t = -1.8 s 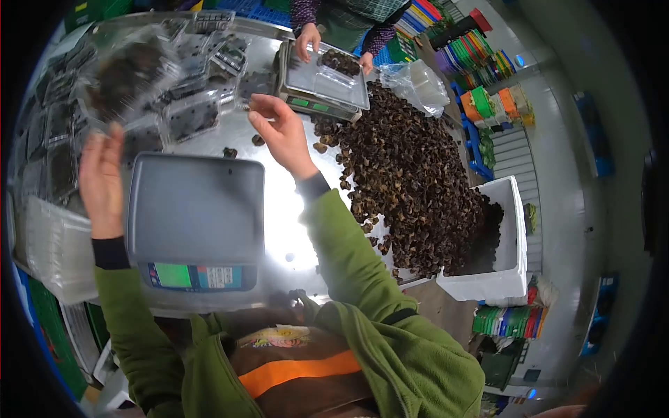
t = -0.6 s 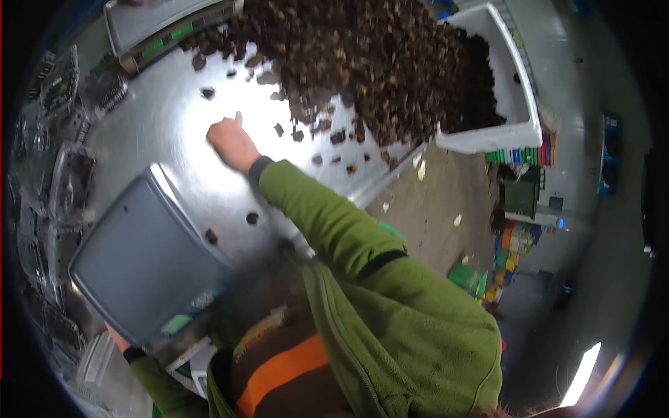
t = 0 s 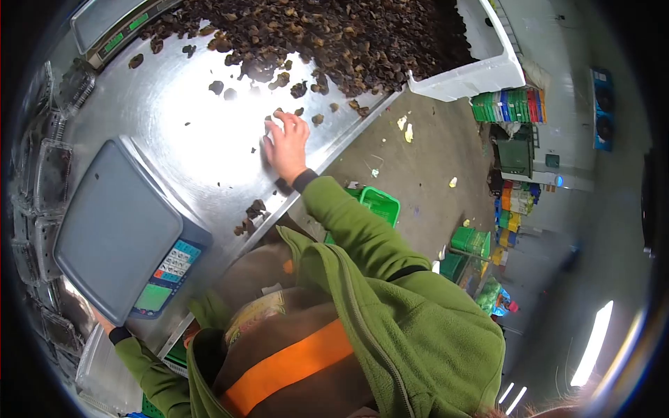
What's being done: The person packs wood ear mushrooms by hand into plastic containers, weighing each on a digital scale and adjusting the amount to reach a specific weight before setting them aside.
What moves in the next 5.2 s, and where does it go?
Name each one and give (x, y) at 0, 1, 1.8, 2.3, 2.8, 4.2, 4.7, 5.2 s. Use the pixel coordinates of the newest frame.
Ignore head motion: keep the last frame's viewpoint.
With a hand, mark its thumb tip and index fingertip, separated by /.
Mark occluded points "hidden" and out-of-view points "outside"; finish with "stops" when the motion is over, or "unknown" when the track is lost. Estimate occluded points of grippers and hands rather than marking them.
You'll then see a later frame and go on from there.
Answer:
handful of wood ear mushrooms: hidden hidden hidden hidden hidden (207, 117) (181, 150) (181, 152)
left hand: (91, 294)/(93, 284) (114, 397)/(113, 398) (146, 356)/(143, 354) unknown
right hand: (260, 148)/(261, 144) (279, 135)/(277, 131) (323, 97)/(322, 94) unknown

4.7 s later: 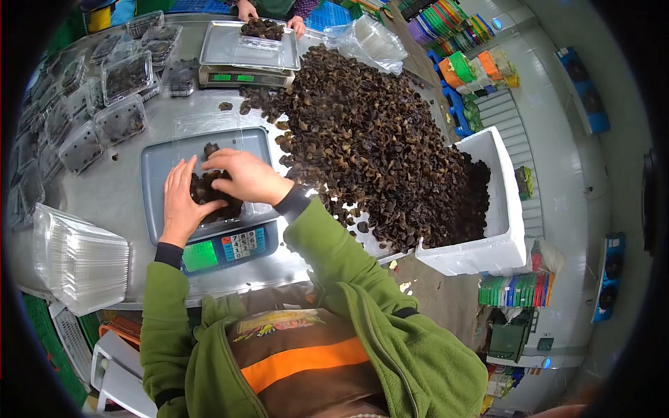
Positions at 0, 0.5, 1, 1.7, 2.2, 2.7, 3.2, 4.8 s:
few wood ear mushroom pieces: hidden hidden hidden (334, 230) (296, 195) hidden hidden hidden
left hand: (221, 206)/(194, 157) (156, 207)/(128, 189) (112, 223)/(99, 215) (143, 169)/(137, 158) (153, 149)/(146, 142) (161, 120)/(155, 128) (158, 116)/(175, 127) (68, 273)/(69, 268)
right hand: (218, 188)/(205, 169) (264, 144)/(259, 138) (299, 225)/(303, 218) (335, 233)/(341, 228) (289, 202)/(291, 190) (265, 166)/(265, 155) (286, 165)/(279, 163) (318, 228)/(317, 225)

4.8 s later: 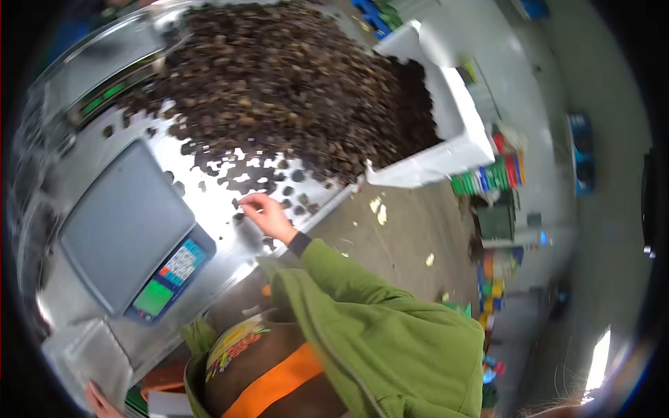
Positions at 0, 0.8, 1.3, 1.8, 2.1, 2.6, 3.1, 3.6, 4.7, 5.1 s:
handful of wood ear mushrooms: hidden hidden (249, 144) (210, 158) (127, 224) (132, 221) (127, 220) stops

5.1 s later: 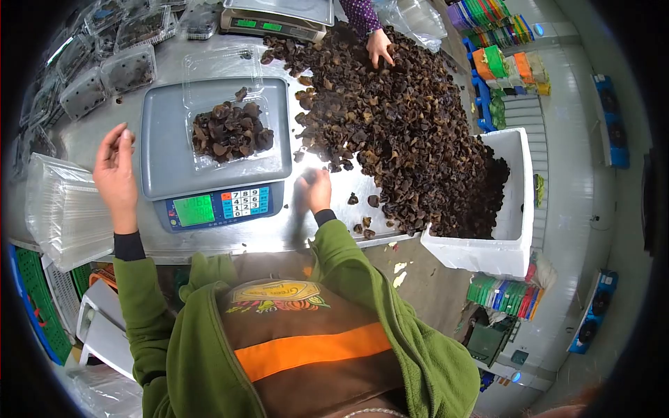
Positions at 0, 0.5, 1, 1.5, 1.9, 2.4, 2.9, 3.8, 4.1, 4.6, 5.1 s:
clear plastic clamshell container: (230, 127) (229, 128) (234, 124) (226, 132) (211, 112) hidden hidden hidden hidden hidden hidden
clear plastic clamshell container: hidden hidden hidden hidden hidden hidden hidden hidden (230, 113) (244, 127) (243, 127)
handful of wood ear mushrooms: (231, 132) (231, 132) (231, 132) (223, 130) (208, 112) hidden hidden hidden hidden hidden hidden
handful of wood ear mushrooms: hidden hidden hidden hidden hidden hidden hidden (340, 125) (353, 129) (232, 120) (243, 128)
left hand: (123, 136)/(121, 125) (197, 68)/(174, 76) (171, 83)/(196, 81) (196, 170)/(193, 147) (166, 143)/(166, 136) (42, 205)/(46, 202) (65, 234)/(63, 234) unknown
right hand: (299, 178)/(311, 171) (257, 131)/(272, 118) (279, 150)/(281, 142) (273, 157)/(272, 146) (248, 135)/(250, 129) (300, 151)/(298, 144) (315, 162)/(347, 148) (327, 137)/(337, 125) (344, 131)/(353, 123) (225, 140)/(231, 109) (262, 115)/(262, 108)

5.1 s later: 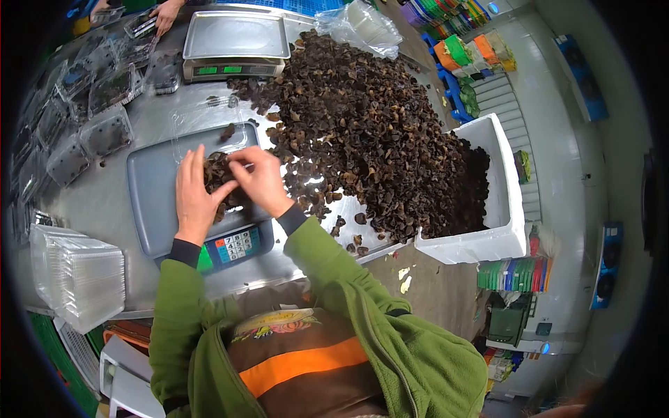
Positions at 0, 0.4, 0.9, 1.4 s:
left hand: (227, 184)/(199, 145) (160, 200)/(131, 179) (217, 224)/(216, 203) (206, 180)/(197, 148)
right hand: (236, 165)/(235, 158) (307, 169)/(306, 164) (276, 154)/(277, 146) (237, 139)/(236, 133)

